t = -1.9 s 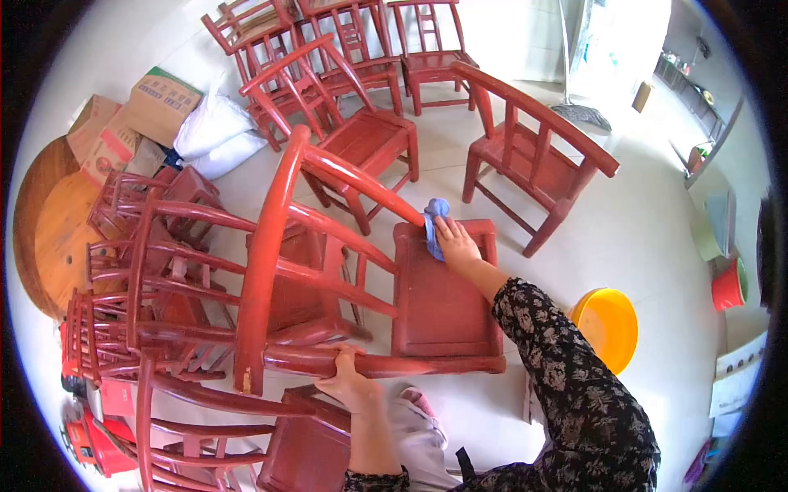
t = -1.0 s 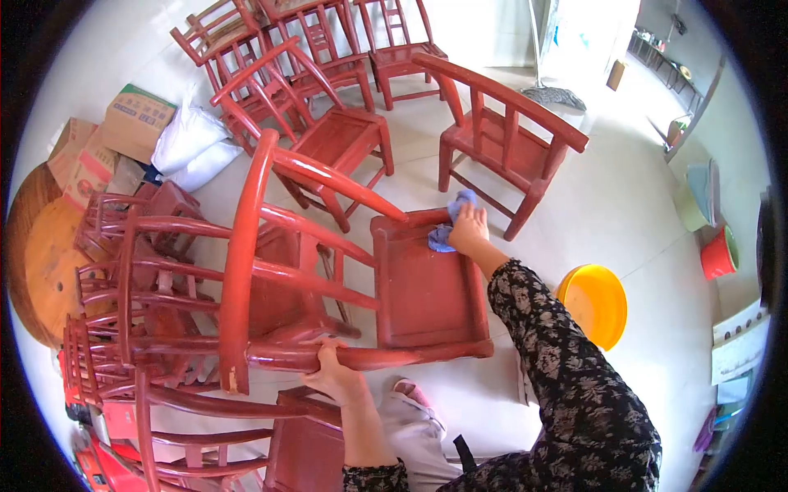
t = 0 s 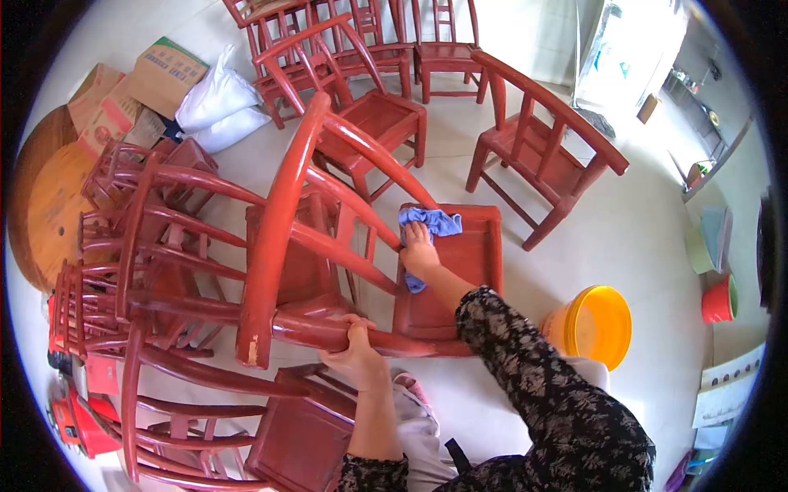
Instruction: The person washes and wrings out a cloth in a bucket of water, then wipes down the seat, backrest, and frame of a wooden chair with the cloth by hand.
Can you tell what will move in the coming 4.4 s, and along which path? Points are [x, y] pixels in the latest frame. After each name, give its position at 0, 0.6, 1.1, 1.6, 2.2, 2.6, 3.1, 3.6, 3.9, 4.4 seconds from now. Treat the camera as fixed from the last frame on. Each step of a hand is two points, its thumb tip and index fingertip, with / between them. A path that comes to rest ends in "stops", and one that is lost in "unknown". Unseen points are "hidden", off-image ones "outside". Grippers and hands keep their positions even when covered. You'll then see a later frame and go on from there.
blue cloth: [426, 228] [426, 226] [434, 230] [440, 256] [425, 232] [417, 237] [389, 254] [355, 215] [372, 234] [356, 235]
right hand: [404, 250]/[408, 226] [397, 225]/[400, 206] [399, 215]/[398, 200] [431, 264]/[421, 250] [413, 250]/[399, 242] [404, 231]/[393, 225] [387, 232]/[374, 212] [365, 222]/[361, 191] [386, 227]/[373, 211] [362, 229]/[342, 207]

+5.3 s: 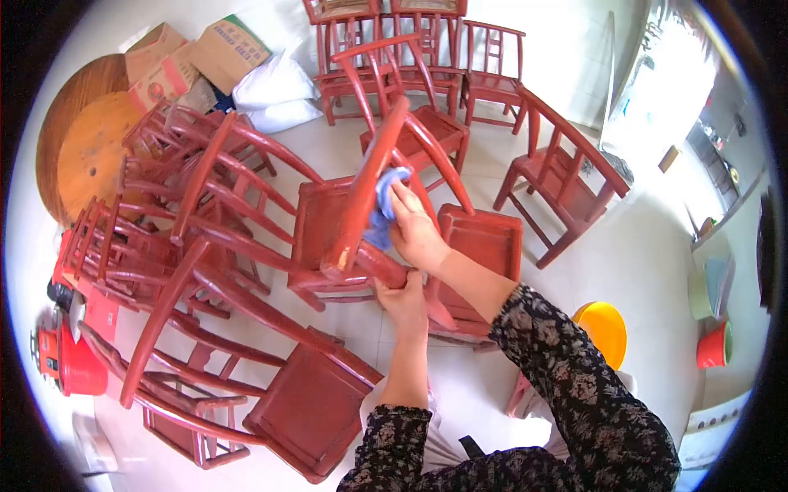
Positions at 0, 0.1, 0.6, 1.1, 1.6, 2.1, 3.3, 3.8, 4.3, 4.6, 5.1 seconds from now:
blue cloth: [385, 207] [397, 216] [317, 257] [347, 254] [456, 289] [481, 313] [487, 332] [504, 319] [438, 278] [365, 269] [410, 293]
left hand: [415, 270]/[393, 257] [413, 267]/[389, 257] [425, 271]/[402, 254] [377, 286]/[381, 260] [409, 296]/[400, 293] [455, 294]/[467, 293] [485, 305]/[494, 311] [516, 323]/[518, 324] [341, 318]/[357, 306] [325, 308]/[333, 293] [339, 286]/[343, 266]
right hand: [398, 229]/[386, 190] [410, 232]/[390, 209] [316, 285]/[324, 278] [372, 302]/[350, 288] [479, 260]/[461, 258] [494, 297]/[486, 293] [511, 305]/[505, 296] [512, 289]/[508, 282] [424, 305]/[409, 275] [345, 266]/[363, 245] [396, 294]/[404, 282]

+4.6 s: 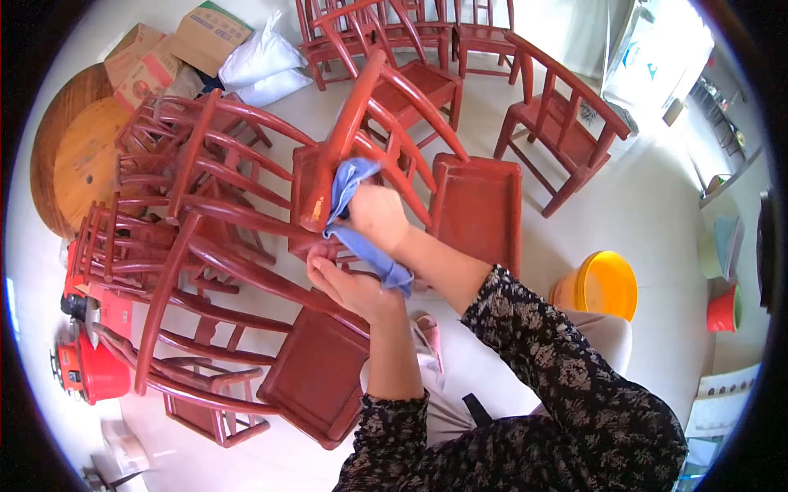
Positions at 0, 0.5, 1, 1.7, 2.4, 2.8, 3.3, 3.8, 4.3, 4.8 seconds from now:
blue cloth: [355, 221] [405, 244] [442, 270] [371, 217] [456, 258] [389, 175] [437, 210] [430, 186] [455, 197] [445, 207]
left hand: [314, 263]/[322, 248] [325, 239]/[330, 220] [321, 241]/[348, 212] [318, 252]/[327, 232] [351, 216]/[365, 204] stops
right hand: [334, 220]/[350, 198] [390, 245]/[399, 233] [433, 275]/[432, 261] [361, 226]/[368, 211] [455, 246]/[448, 238] [382, 172]/[386, 156] [436, 208]/[435, 191] [442, 185]/[435, 173] [443, 212]/[438, 192] [440, 205]/[432, 198]

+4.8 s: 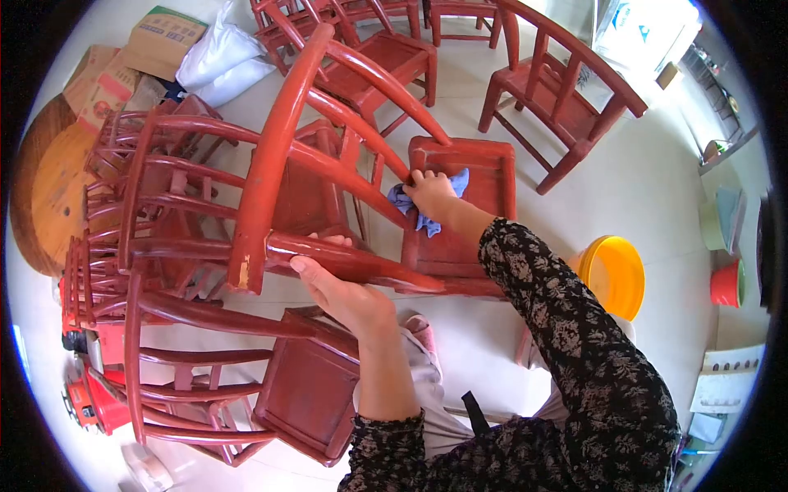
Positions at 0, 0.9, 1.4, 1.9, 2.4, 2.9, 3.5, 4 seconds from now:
blue cloth: [425, 202] [447, 237] [426, 237] [433, 258] [422, 262] [476, 258] [450, 236] [437, 204]
right hand: [419, 201]/[409, 192] [435, 270]/[415, 268] [420, 274]/[397, 273] [445, 256]/[423, 255] [420, 273]/[412, 271] [481, 284]/[479, 281] [432, 257]/[428, 254] [436, 211]/[437, 201]

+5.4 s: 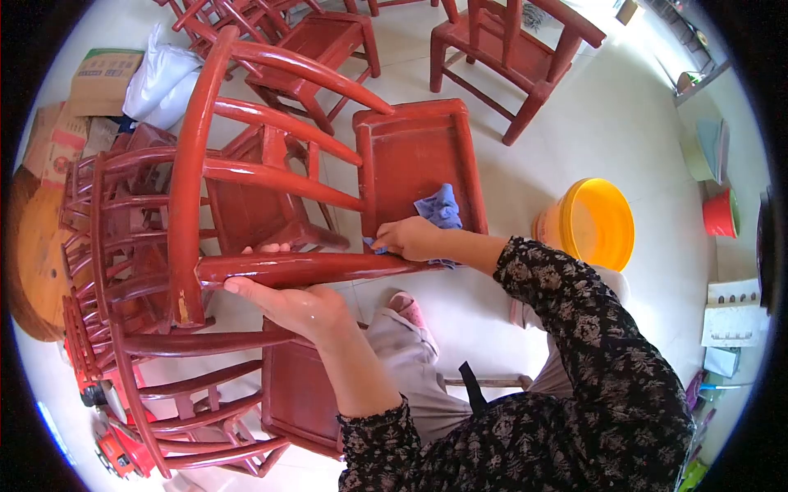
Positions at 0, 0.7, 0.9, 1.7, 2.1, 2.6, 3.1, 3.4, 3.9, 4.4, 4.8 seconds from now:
blue cloth: [438, 213] [436, 229] [422, 207] [401, 178] [408, 173] [411, 172] [407, 178] [410, 173] [423, 177] [427, 181] [429, 184]
red wooden chair: [343, 199] [342, 198] [335, 195] [316, 193] [310, 194] [308, 198] [308, 195] [306, 196] [306, 198] [310, 194] [302, 199]
right hand: [395, 254]/[376, 253] [395, 234]/[383, 231] [390, 178]/[382, 171] [375, 132]/[373, 126] [381, 136]/[379, 133] [384, 130]/[381, 130] [360, 138]/[359, 137] [385, 134]/[374, 129] [380, 137]/[378, 135] [380, 147]/[375, 141] [392, 149]/[393, 145]

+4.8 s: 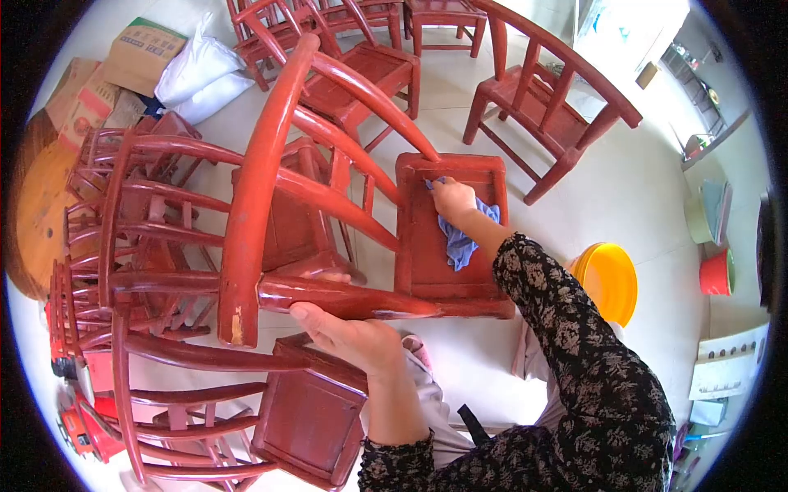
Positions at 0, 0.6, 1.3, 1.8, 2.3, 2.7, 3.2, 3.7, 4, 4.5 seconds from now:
blue cloth: [463, 235] [458, 230] [458, 233] [462, 239] [468, 241] [478, 230] [475, 229] [475, 233] [474, 244] [480, 239]
red wooden chair: [379, 234] [381, 231] [380, 232] [382, 233] [386, 234] [385, 234] [385, 235] [389, 237] [394, 240] [400, 239]
right hand: [434, 195]/[434, 191] [419, 183]/[419, 184] [420, 191]/[414, 183] [426, 196]/[417, 184] [427, 205]/[419, 197] [425, 233]/[417, 227] [423, 242]/[420, 240] [423, 253]/[421, 252] [418, 282]/[418, 281] [456, 285]/[452, 283]

